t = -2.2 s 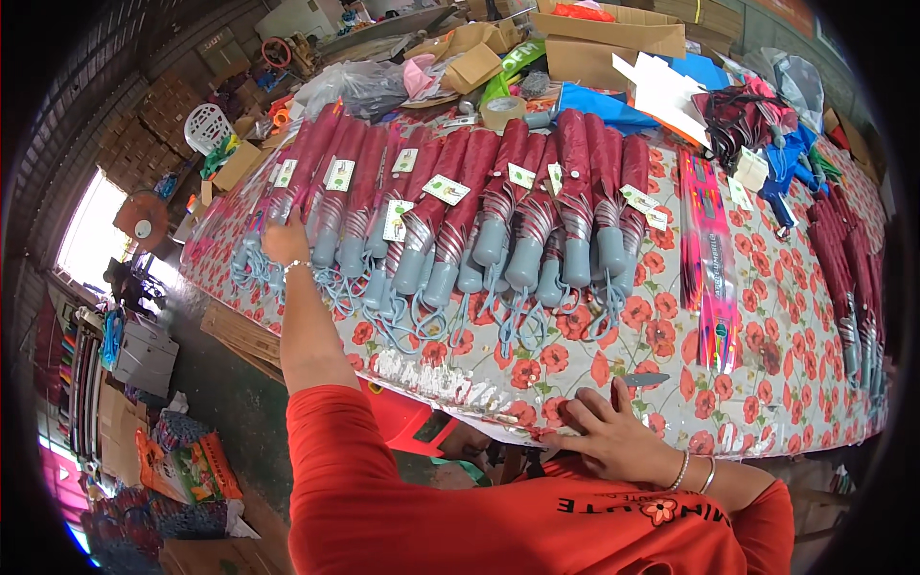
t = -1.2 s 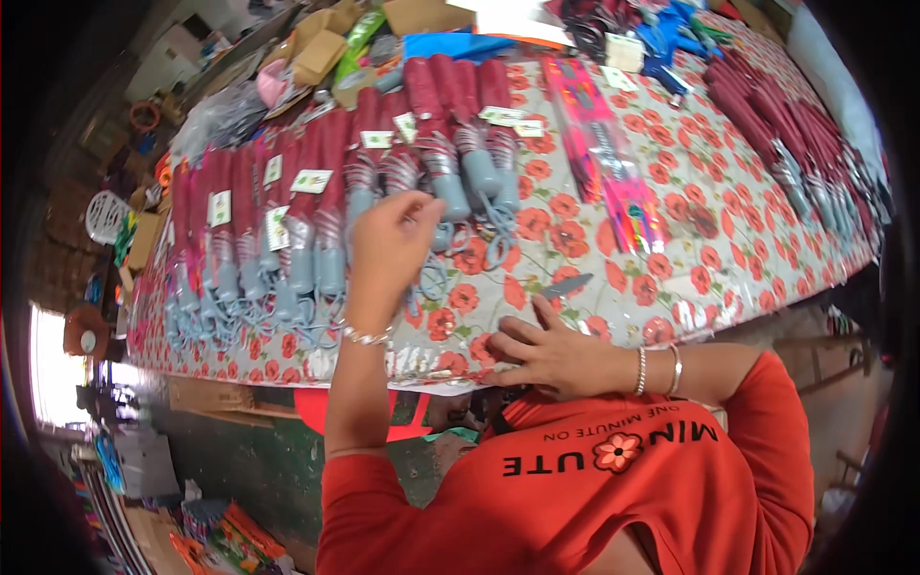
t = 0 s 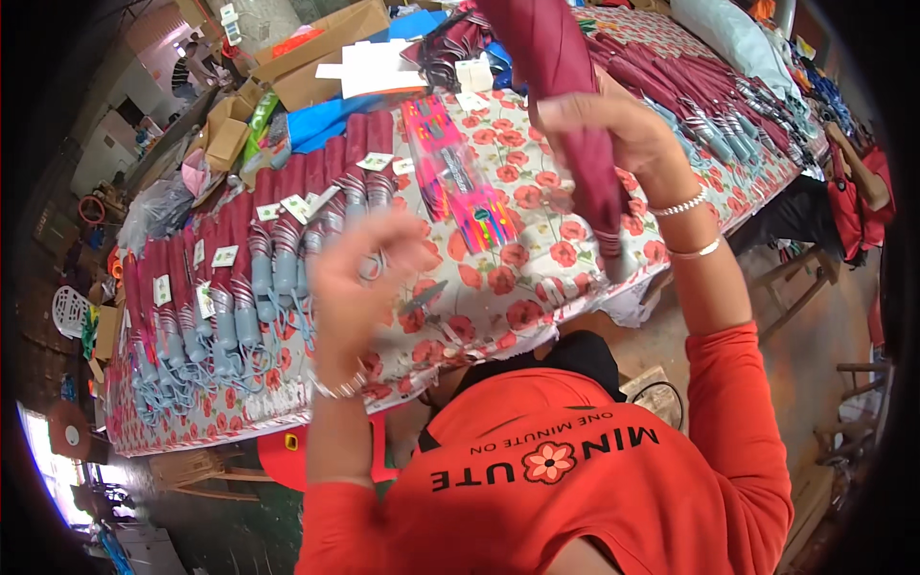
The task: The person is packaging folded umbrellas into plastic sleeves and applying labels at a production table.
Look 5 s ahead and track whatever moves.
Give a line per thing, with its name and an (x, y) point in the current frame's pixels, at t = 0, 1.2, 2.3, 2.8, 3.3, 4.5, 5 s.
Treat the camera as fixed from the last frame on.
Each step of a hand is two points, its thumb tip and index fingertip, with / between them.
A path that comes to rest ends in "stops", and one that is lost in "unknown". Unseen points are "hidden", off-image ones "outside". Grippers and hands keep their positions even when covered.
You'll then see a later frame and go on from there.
maroon folded umbrella with grey handle: (578, 122) (641, 254) (598, 310) (596, 276) (592, 257) (584, 245) (563, 247)
left hand: (429, 262)/(417, 221) (706, 253)/(690, 133) (479, 236)/(472, 239) (487, 248)/(480, 254) (495, 245)/(494, 242) (486, 193)/(483, 187) (491, 196)/(505, 185)
right hand: (546, 108)/(529, 93) (648, 304)/(643, 283) (566, 331)/(562, 305) (536, 299)/(518, 256) (535, 264)/(543, 243) (527, 242)/(538, 215) (520, 235)/(520, 240)

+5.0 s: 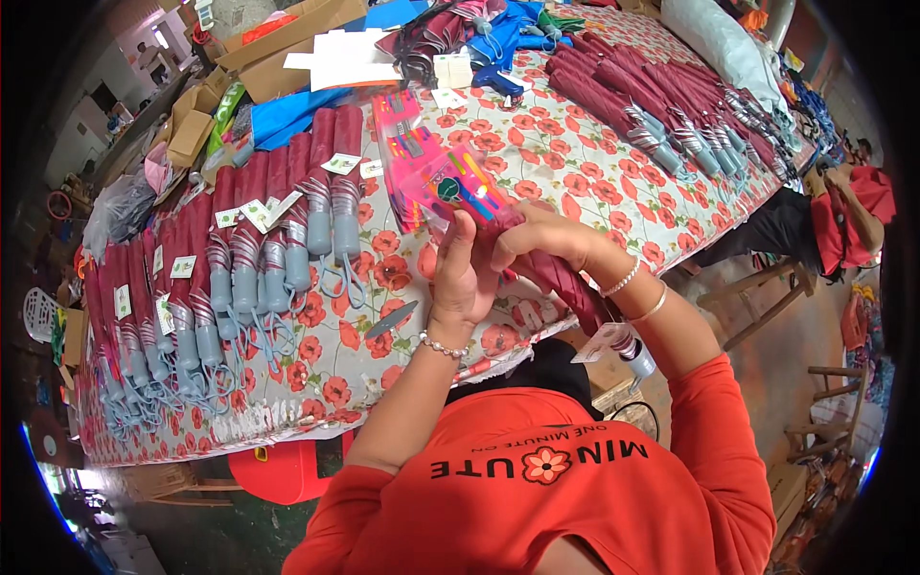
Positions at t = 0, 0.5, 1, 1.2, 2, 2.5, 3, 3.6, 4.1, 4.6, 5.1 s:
maroon folded umbrella with grey handle: (543, 266) (551, 230) (523, 256) (532, 253) (361, 235) (383, 271) (371, 283) (361, 280) (380, 286) (375, 279) (384, 268)
clear and pink plastic sleeve: (443, 184) (430, 184) (429, 173) (442, 172) (191, 198) (175, 214) (187, 237) (194, 256) (236, 206) (229, 229) (256, 216)
left hand: (469, 211)/(484, 199) (418, 203)/(455, 184) (450, 218)/(467, 197) (457, 214)/(473, 209) (260, 197)/(271, 180) (263, 220)/(281, 200) (269, 242)/(284, 227) (275, 249)/(285, 237) (291, 227)/(310, 224) (275, 227)/(303, 219) (317, 230)/(342, 215)
right hand: (497, 252)/(497, 256) (488, 238)/(499, 221) (471, 261)/(472, 243) (479, 259)/(476, 247) (498, 302)/(502, 277) (435, 213)/(414, 251) (378, 259)/(348, 220) (375, 298)/(352, 252) (389, 314)/(355, 281) (390, 297)/(365, 249) (386, 276)/(370, 234)

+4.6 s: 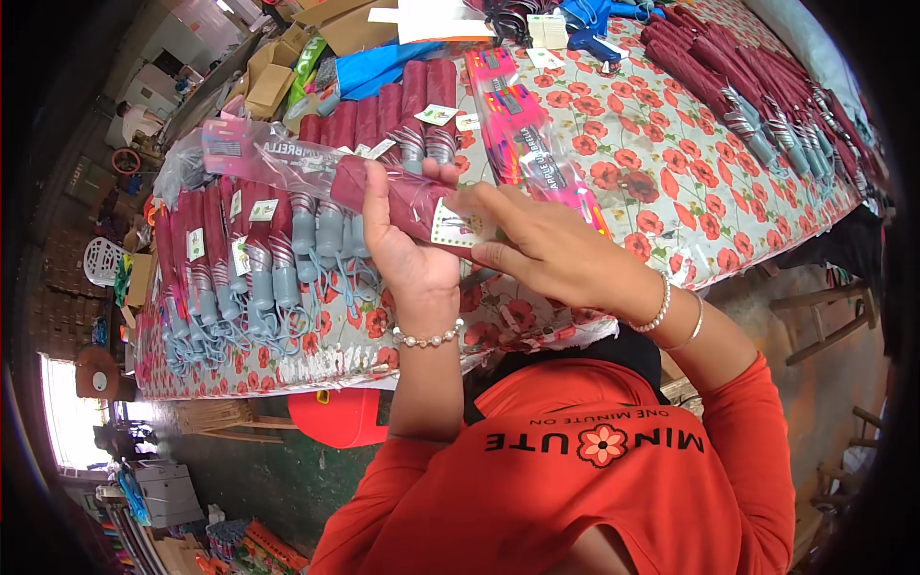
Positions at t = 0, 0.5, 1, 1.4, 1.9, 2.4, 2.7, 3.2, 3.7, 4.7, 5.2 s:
maroon folded umbrella with grey handle: (474, 230) (484, 220) (491, 220) (437, 150) (447, 174) (454, 151) (433, 141) (399, 126) (407, 150) (553, 117) (184, 213)
clear and pink plastic sleeve: (319, 170) (349, 157) (355, 124) (359, 107) (399, 154) (438, 146) (417, 135) (389, 126) (401, 144) (558, 102) (184, 205)
left hand: (370, 169)/(400, 163) (415, 175)/(442, 162) (435, 153)/(454, 138) (454, 142)/(463, 120) (318, 136)/(359, 100) (455, 128)/(452, 113) (444, 129)/(428, 83) (473, 132)/(430, 91) (486, 209)/(475, 177) (510, 244)/(561, 273) (191, 259)/(212, 267)
right hand: (489, 249)/(465, 198) (486, 228)/(471, 183) (478, 225)/(474, 152) (574, 295)/(559, 276) (598, 283)/(576, 240) (585, 247)/(584, 179) (594, 260)/(580, 191) (560, 238)/(547, 183) (474, 259)/(451, 210) (599, 41)/(513, 6) (460, 372)/(388, 340)

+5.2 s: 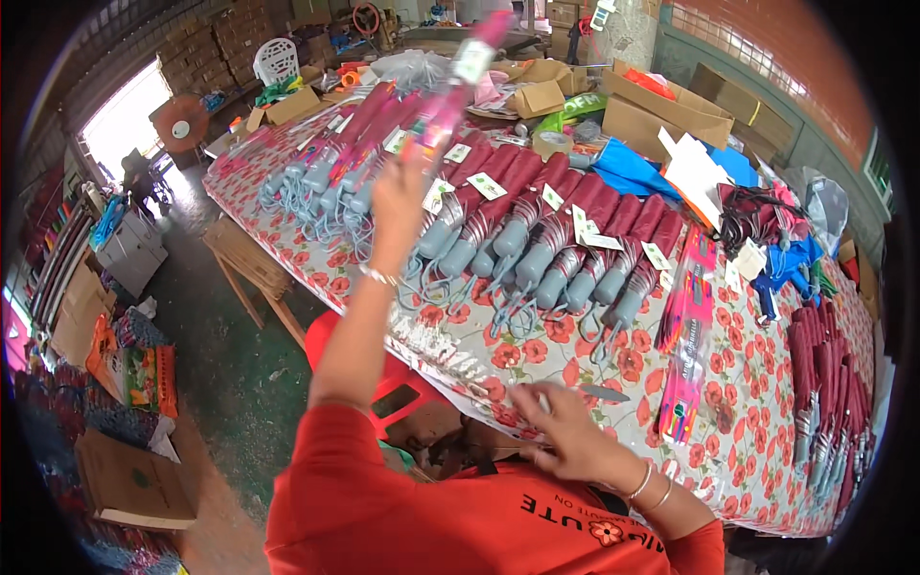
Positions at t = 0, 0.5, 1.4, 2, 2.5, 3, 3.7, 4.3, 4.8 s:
maroon folded umbrella with grey handle: (443, 118) (357, 130) (383, 120) stops
clear and pink plastic sleeve: (446, 112) (360, 127) (384, 118) stops
maroon folded umbrella with grey handle: (530, 201) (530, 201) (555, 189) (778, 379) (790, 442) (753, 503) (676, 505) (688, 500) (691, 496)
clear and pink plastic sleeve: (687, 352) (687, 352) (687, 352) (687, 352) (687, 352) (687, 371) (694, 368) (696, 364) (705, 362)
left hand: (422, 156)/(421, 178) (339, 165)/(331, 162) (525, 264)/(511, 256) (787, 404)/(814, 317) (809, 346)/(817, 336) (663, 440)/(678, 418) (663, 413)/(660, 414) (670, 419)/(672, 413) (684, 415)/(683, 410)
right hand: (534, 442)/(518, 377) (522, 451)/(500, 414) (613, 383)/(613, 349) (752, 436)/(777, 350) (769, 448)/(765, 432) (734, 496)/(743, 490) (649, 483)/(667, 448) (669, 473)/(689, 453) (672, 465)/(692, 451)

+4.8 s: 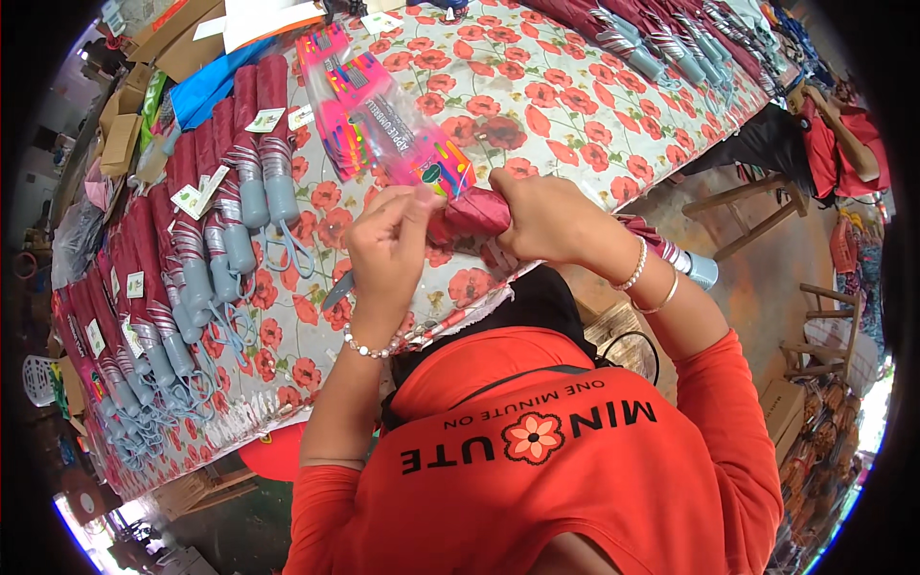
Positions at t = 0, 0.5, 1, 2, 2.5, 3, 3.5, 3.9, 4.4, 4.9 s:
maroon folded umbrella with grey handle: (568, 233) (546, 217) (541, 215) (537, 205) (428, 169) (392, 207) (398, 252) (378, 250) (386, 250) (388, 252)
clear and pink plastic sleeve: (398, 132) (388, 124) (401, 129) (402, 119) (256, 139) (185, 216) (198, 238) (202, 244) (212, 235) (218, 237)
left hand: (438, 204)/(434, 198) (422, 169)/(423, 157) (428, 174)/(446, 148) (429, 166)/(447, 152) (267, 151)/(280, 134) (268, 179)/(281, 153) (269, 200)/(281, 181) (274, 201)/(286, 185) (285, 197)/(297, 188) (282, 201)/(298, 201)
right hand: (506, 237)/(511, 200) (488, 224)/(493, 181) (488, 223)/(483, 221) (461, 214)/(440, 163) (511, 177)/(477, 85) (523, 271)/(536, 237) (409, 206)/(395, 201) (418, 261)/(402, 232) (405, 253)/(393, 224) (403, 256)/(387, 227)

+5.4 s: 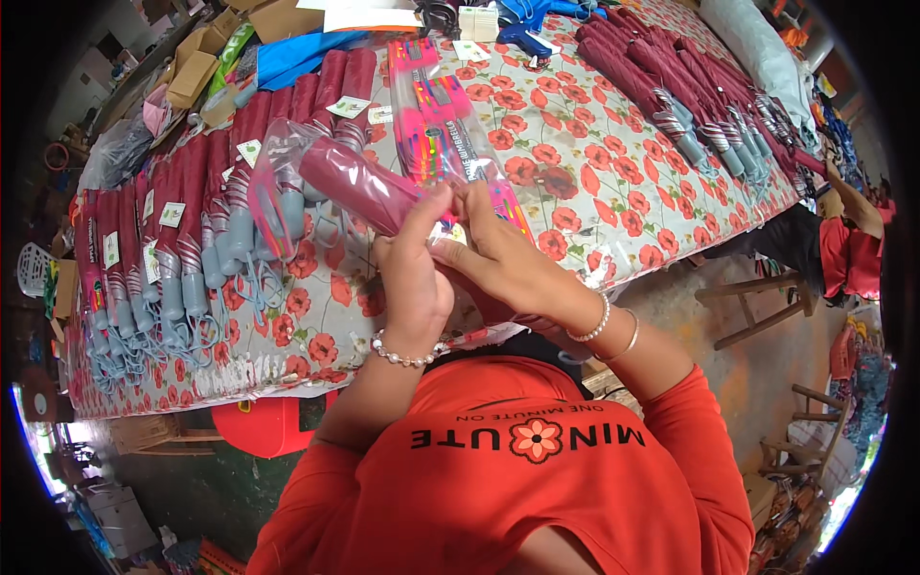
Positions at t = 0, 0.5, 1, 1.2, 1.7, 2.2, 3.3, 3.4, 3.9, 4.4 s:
maroon folded umbrella with grey handle: (446, 247) (385, 192) (390, 187) (395, 178) (389, 160) (310, 135) (239, 137) (221, 178) (84, 255) (94, 263)
clear and pink plastic sleeve: (323, 172) (287, 125) (340, 141) (347, 159) (374, 153) (297, 121) (232, 132) (213, 173) (82, 250) (92, 254)
left hand: (428, 192)/(432, 188) (387, 153)/(394, 139) (344, 157)/(386, 99) (299, 108)/(304, 92) (394, 133)/(399, 113) (371, 148)/(335, 89) (336, 211)/(343, 198) (304, 240)/(310, 230) (113, 290)/(101, 298) (111, 277)/(98, 276)
right hand: (438, 251)/(441, 202) (505, 324)/(496, 289) (510, 324)/(488, 296) (534, 288)/(522, 238) (524, 253)/(524, 179) (465, 265)/(453, 184) (333, 255)/(306, 163) (331, 293)/(288, 206) (401, 375)/(349, 366) (397, 381)/(354, 367)

